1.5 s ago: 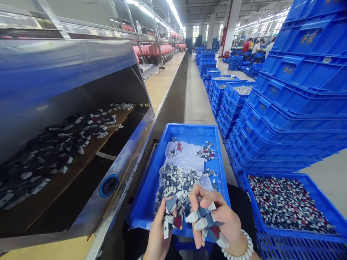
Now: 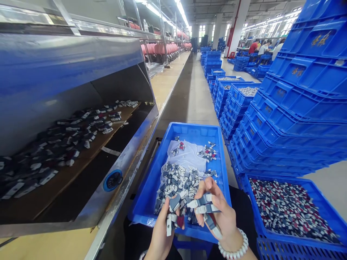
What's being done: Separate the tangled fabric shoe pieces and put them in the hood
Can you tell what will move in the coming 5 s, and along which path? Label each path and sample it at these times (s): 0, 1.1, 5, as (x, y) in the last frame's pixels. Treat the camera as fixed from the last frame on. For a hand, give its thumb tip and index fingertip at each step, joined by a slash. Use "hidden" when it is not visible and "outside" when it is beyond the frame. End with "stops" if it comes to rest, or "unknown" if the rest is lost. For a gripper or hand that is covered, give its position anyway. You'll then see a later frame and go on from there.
bunch of navy and white fabric shoe pieces: (206, 209) (207, 196) hidden
right hand: (212, 195)/(208, 191) (207, 179)/(198, 179) unknown

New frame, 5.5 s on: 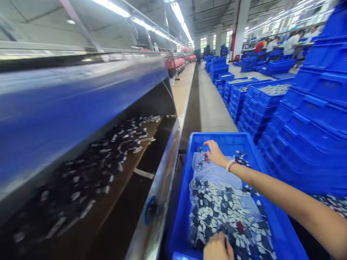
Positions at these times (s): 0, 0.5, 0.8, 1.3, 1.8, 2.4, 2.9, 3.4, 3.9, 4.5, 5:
small bunch of navy, white and maroon fabric shoe pieces: (203, 160) (203, 160) (203, 160) (203, 156) (206, 157) (204, 157) (201, 154) (200, 162) (207, 187) outside outside
tangled bunch of navy, white and maroon fabric shoe pieces: (241, 159) (241, 159) (241, 159) (235, 156) (235, 156) (233, 155) (233, 156) (242, 148) (263, 212) hidden hidden
left hand: (226, 244)/(227, 241) (220, 207)/(224, 212) (208, 162)/(207, 158) (207, 153)/(202, 153) (213, 156)/(210, 151) (211, 155)/(209, 152) (210, 154)/(207, 150) (210, 148)/(210, 149) unknown
right hand: (208, 151)/(203, 147) (234, 172)/(232, 167) (246, 171)/(237, 156) (241, 168)/(234, 158) (238, 162)/(234, 155) (235, 162)/(229, 158) (232, 162)/(229, 159) (237, 151)/(236, 147) (247, 205)/(236, 195) unknown

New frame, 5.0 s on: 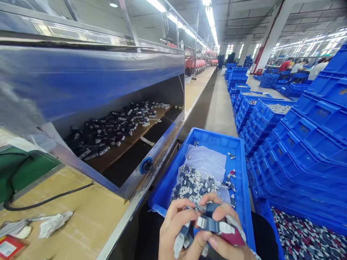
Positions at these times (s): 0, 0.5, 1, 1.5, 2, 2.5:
small bunch of navy, white and maroon fabric shoe pieces: (184, 235) (185, 230) (188, 231) (200, 237) (192, 195) hidden
tangled bunch of navy, white and maroon fabric shoe pieces: (220, 225) (213, 224) (229, 231) (243, 240) (222, 226) (221, 218)
left hand: (211, 228)/(202, 219) (198, 211)/(196, 204) (190, 209)/(192, 201) (205, 216)/(207, 213) (200, 193)/(199, 194) (199, 190)/(197, 192)
right hand: (208, 237)/(214, 223) (216, 207)/(202, 208) (236, 219)/(226, 211) (246, 222)/(229, 220) (224, 208)/(220, 207) (222, 203)/(219, 204)

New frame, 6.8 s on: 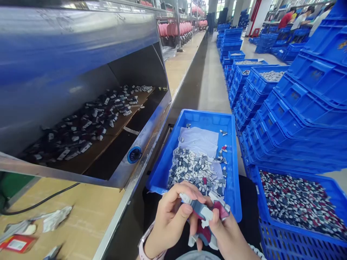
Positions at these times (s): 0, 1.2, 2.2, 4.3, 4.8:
tangled bunch of navy, white and maroon fabric shoe pieces: (208, 215) (204, 223) (208, 230) (209, 174) (218, 191)
left hand: (189, 206)/(197, 201) (176, 187)/(184, 190) (177, 205)/(185, 195) (147, 86)/(147, 82) (238, 230)/(220, 175)
right hand: (209, 208)/(186, 213) (217, 199)/(191, 235) (217, 210)/(212, 257) (215, 163)/(212, 160) (221, 185)/(225, 172)

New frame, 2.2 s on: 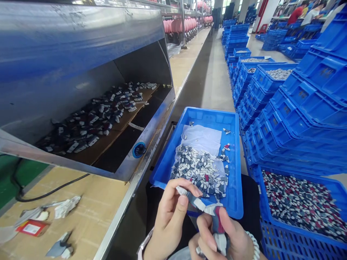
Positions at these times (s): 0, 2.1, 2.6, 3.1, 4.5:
tangled bunch of navy, white and maroon fabric shoe pieces: (211, 220) (212, 170) (222, 184) (214, 195) (210, 195)
left hand: (182, 195)/(190, 187) (153, 82)/(153, 78) (241, 221)/(224, 169) (224, 237)/(204, 184) (221, 230)/(210, 186)
right hand: (220, 203)/(214, 246) (218, 159)/(216, 156) (225, 179)/(229, 167) (226, 190)/(221, 169) (223, 182)/(221, 177)

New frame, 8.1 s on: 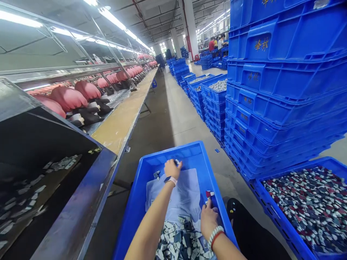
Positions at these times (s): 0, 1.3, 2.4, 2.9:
few navy and white fabric shoe pieces: (177, 162) (195, 181) hidden hidden
handful of navy and white fabric shoe pieces: (209, 205) (189, 214) hidden hidden
left hand: (180, 163)/(175, 163) (200, 189)/(200, 181) unknown
right hand: (210, 213)/(203, 207) (193, 233)/(186, 221) unknown

